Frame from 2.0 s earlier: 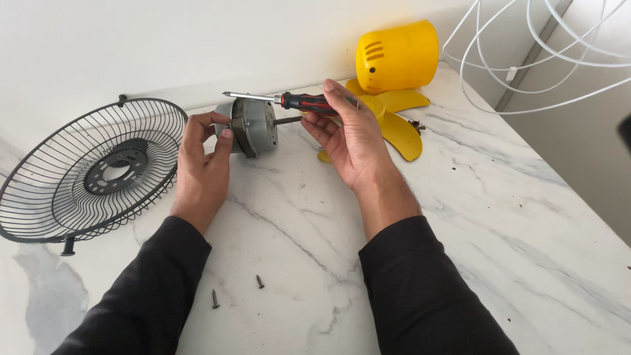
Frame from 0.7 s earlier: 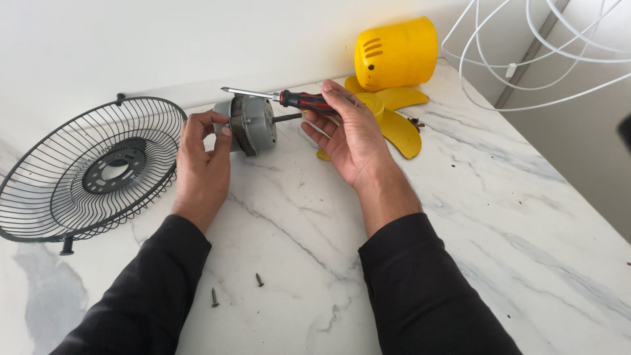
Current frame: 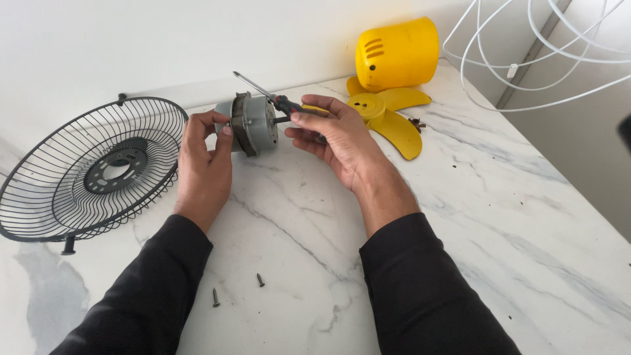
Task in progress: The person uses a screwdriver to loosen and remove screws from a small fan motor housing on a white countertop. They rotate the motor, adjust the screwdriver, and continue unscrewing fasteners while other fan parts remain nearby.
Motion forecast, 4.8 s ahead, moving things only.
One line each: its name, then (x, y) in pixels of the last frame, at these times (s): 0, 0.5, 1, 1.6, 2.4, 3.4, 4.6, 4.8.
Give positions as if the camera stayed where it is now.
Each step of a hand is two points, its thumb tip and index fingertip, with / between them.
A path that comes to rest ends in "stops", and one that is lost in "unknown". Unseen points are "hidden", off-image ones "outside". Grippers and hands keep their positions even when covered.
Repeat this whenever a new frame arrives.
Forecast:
red and black screwdriver: (283, 105) (297, 99) (304, 129) (315, 143) (332, 165) stops
long thin bolt: hidden hidden (236, 124) (236, 124) (248, 121) stops
right hand: (294, 116)/(302, 102) (294, 118)/(306, 102) (307, 150)/(316, 125) (267, 119)/(268, 106) (252, 125)/(251, 117) (254, 124)/(256, 118) stops

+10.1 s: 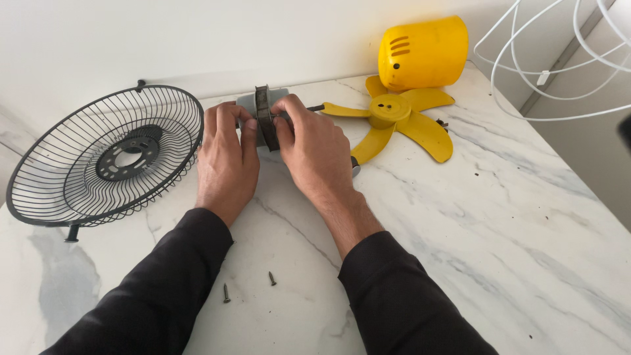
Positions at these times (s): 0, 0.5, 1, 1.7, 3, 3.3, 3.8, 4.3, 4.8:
long thin bolt: (271, 115) (276, 113) (307, 97) (305, 120) (281, 112) (272, 118) (265, 122) stops
left hand: (249, 123)/(243, 119) (246, 126)/(239, 121) (268, 146)/(262, 137) (290, 182)/(294, 173) (278, 144)/(248, 103) (266, 136)/(249, 99) (263, 136)/(242, 107) (263, 135)/(242, 110) (262, 134)/(242, 114)
right hand: (276, 121)/(280, 114) (287, 114)/(291, 107) (315, 104)/(323, 99) (306, 119)/(309, 116) (291, 119)/(290, 112) (279, 123)/(280, 114) (275, 132)/(272, 122) (276, 132)/(272, 123) (280, 124)/(277, 119)

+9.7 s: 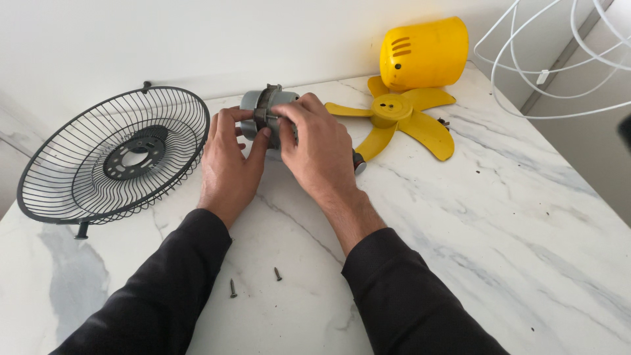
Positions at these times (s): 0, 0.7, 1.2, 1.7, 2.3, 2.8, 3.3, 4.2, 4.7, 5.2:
red and black screwdriver: (358, 162) (358, 162) (323, 137) (327, 121) (348, 81) (333, 72) (334, 79) (322, 80) (317, 85) (321, 91)
gray fan motor: (266, 115) (267, 116) (272, 119) (271, 119) (272, 120) (269, 123) (271, 124) (263, 123) (250, 121) (250, 123)
left hand: (264, 133)/(248, 117) (263, 131)/(246, 116) (255, 129)/(250, 117) (253, 126)/(249, 116) (253, 123)/(250, 120) (241, 126)/(239, 122) (258, 125)/(241, 122) (254, 123)/(238, 116) (253, 125)/(229, 115) (252, 125)/(227, 119)
right hand: (281, 122)/(278, 113) (272, 124)/(277, 120) (323, 156)/(328, 130) (329, 136)/(336, 130) (347, 98)/(366, 88) (359, 81)/(363, 81) (357, 88)/(360, 91) (345, 96)/(353, 88) (342, 99)/(359, 88) (346, 98)/(367, 85)

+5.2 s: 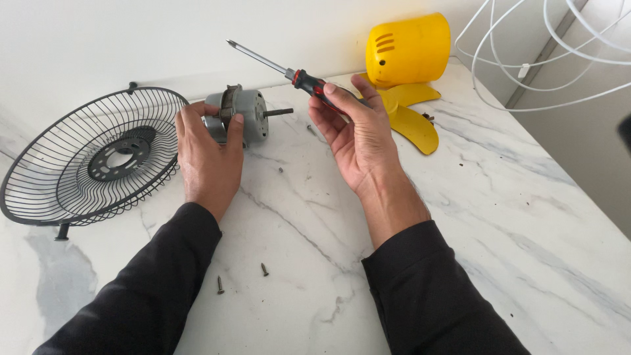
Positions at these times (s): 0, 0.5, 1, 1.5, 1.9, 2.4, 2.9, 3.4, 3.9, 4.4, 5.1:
red and black screwdriver: (307, 83) (319, 92) (316, 108) (312, 105) (312, 105) (314, 105) (314, 107) (314, 104) stops
left hand: (240, 119)/(215, 113) (241, 119)/(213, 113) (241, 122)/(213, 112) (241, 120)/(215, 112) (241, 121)/(214, 109) (240, 122)/(220, 108) (242, 123)/(222, 106) (242, 123)/(223, 106) (241, 124)/(225, 107) stops
right hand: (332, 90)/(354, 77) (370, 79)/(358, 85) (362, 81)/(356, 88) (362, 78)/(352, 85) (357, 75)/(351, 87) (358, 72)/(351, 92) (351, 73)/(345, 84) (346, 77)/(348, 84) (353, 74)/(346, 89) (346, 79)/(344, 88) (349, 77)/(345, 89)

